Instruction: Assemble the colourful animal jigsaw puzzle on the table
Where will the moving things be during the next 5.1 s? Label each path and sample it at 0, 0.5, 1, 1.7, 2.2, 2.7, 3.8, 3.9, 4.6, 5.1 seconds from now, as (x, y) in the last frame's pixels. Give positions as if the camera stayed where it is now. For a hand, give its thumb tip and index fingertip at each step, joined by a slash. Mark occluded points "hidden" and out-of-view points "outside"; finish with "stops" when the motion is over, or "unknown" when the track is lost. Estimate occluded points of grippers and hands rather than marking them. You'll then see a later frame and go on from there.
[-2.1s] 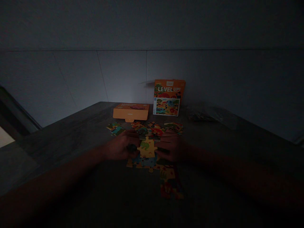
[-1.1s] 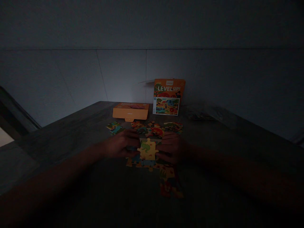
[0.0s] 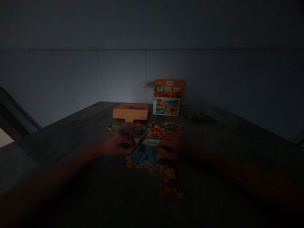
yellow puzzle piece with green plant: (142, 138) (144, 143) (152, 147) (137, 124) (128, 124) (126, 131) stops
turquoise and green puzzle piece: (116, 129) (116, 129) (116, 129) hidden hidden (116, 129) (114, 127) (122, 124) (150, 147) (150, 150)
left hand: (137, 148)/(129, 153) (138, 153)/(131, 158) (142, 154)/(145, 146) (132, 128)/(131, 133) (122, 122)/(120, 126) (120, 133)/(112, 130) (113, 126)/(111, 125) (120, 124)/(120, 121) (142, 147)/(148, 147) (142, 154)/(146, 148)
right hand: (157, 150)/(161, 149) (156, 150)/(151, 136) (160, 152)/(158, 149) (160, 140)/(155, 134) (160, 139)/(155, 135) (161, 140)/(155, 137) (160, 140)/(156, 139) (158, 141)/(155, 139) (155, 158)/(158, 150) (155, 162)/(161, 153)

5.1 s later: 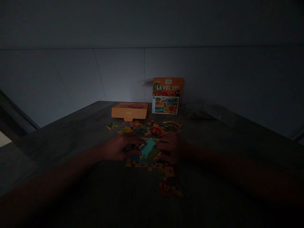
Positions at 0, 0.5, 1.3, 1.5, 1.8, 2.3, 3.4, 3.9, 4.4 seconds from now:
turquoise and green puzzle piece: (149, 149) (150, 152) (150, 153) (145, 139) (125, 123) hidden hidden hidden hidden
left hand: (141, 153)/(145, 147) (142, 155)/(148, 150) (142, 154)/(147, 149) (137, 142)/(138, 140) (121, 126)/(118, 132) (134, 133)/(136, 124) (133, 125)/(134, 126) (137, 131)/(139, 128) (129, 132)/(127, 127)
right hand: (155, 161)/(161, 152) (156, 164)/(163, 155) (156, 164)/(161, 154) (156, 150)/(162, 148) (158, 142)/(164, 147) (158, 142)/(164, 147) (155, 149)/(147, 133) (156, 146)/(152, 145) (160, 133)/(159, 125)

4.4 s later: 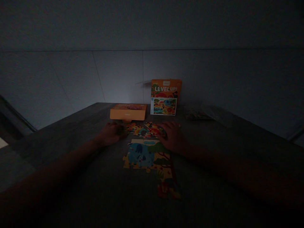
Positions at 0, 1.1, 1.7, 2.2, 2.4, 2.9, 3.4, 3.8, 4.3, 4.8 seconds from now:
puzzle piece with red lion body: (154, 132) (156, 132) (148, 133) (148, 135) (148, 135) (149, 135) (147, 141) (146, 142) (145, 148) (146, 166)
left hand: (127, 134)/(125, 128) (129, 132)/(128, 132) (139, 140)/(143, 134) (138, 138)/(142, 134) (139, 138)/(142, 135) (138, 138)/(142, 137) (137, 140)/(139, 140) (138, 141)/(140, 139) (139, 152)/(145, 141) (144, 161)/(144, 156)
right hand: (158, 134)/(157, 126) (158, 138)/(158, 128) (151, 145)/(150, 130) (151, 147)/(150, 132) (151, 148)/(149, 132) (151, 148)/(150, 132) (150, 150)/(147, 135) (150, 150)/(146, 136) (150, 156)/(148, 143) (156, 145)/(151, 139)

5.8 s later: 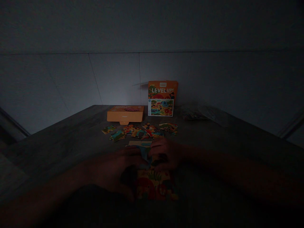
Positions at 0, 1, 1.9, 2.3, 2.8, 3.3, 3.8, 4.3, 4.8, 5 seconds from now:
left hand: (132, 200)/(148, 169) (139, 189)/(147, 177) (137, 188)/(146, 178) (136, 189)/(145, 178) (137, 188)/(145, 177) (137, 189)/(141, 181) (141, 176)/(141, 176) (139, 156)/(143, 148) (139, 163)/(146, 147) (139, 162)/(146, 147)
right hand: (155, 174)/(149, 161) (155, 174)/(148, 161) (153, 172)/(147, 160) (153, 172)/(148, 160) (153, 173)/(147, 159) (151, 148)/(148, 146) (159, 139)/(156, 130) (155, 139)/(152, 131) (153, 138)/(154, 137) (154, 139)/(153, 136)

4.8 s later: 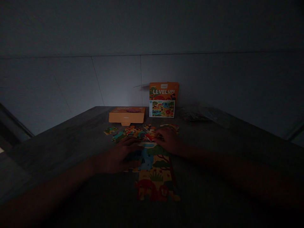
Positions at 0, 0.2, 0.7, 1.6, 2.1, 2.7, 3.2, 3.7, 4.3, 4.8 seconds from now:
red and yellow puzzle piece with spiky plant: (150, 136) (149, 137) (149, 137) (148, 138) (143, 147) (141, 154) (142, 156) (145, 157) stops
left hand: (141, 164)/(147, 148) (140, 163)/(147, 148) (140, 162)/(148, 149) (140, 161)/(147, 139) (141, 154)/(144, 148) (137, 148)/(142, 139) (138, 150)/(143, 147) (138, 155)/(141, 149) stops
right hand: (154, 139)/(155, 138) (155, 140)/(154, 137) (151, 142)/(156, 139) (153, 138)/(151, 137) (150, 162)/(147, 149) (150, 157)/(145, 141) (150, 154)/(146, 143) (150, 156)/(149, 146) stops

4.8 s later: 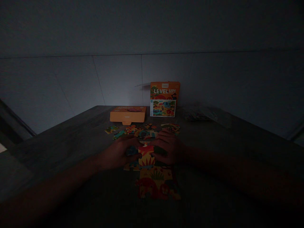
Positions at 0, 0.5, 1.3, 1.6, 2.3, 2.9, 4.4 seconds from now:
left hand: (140, 154)/(141, 149) (140, 156)/(141, 150) (140, 154)/(142, 148) (140, 153)/(143, 148) (139, 151)/(144, 145) stops

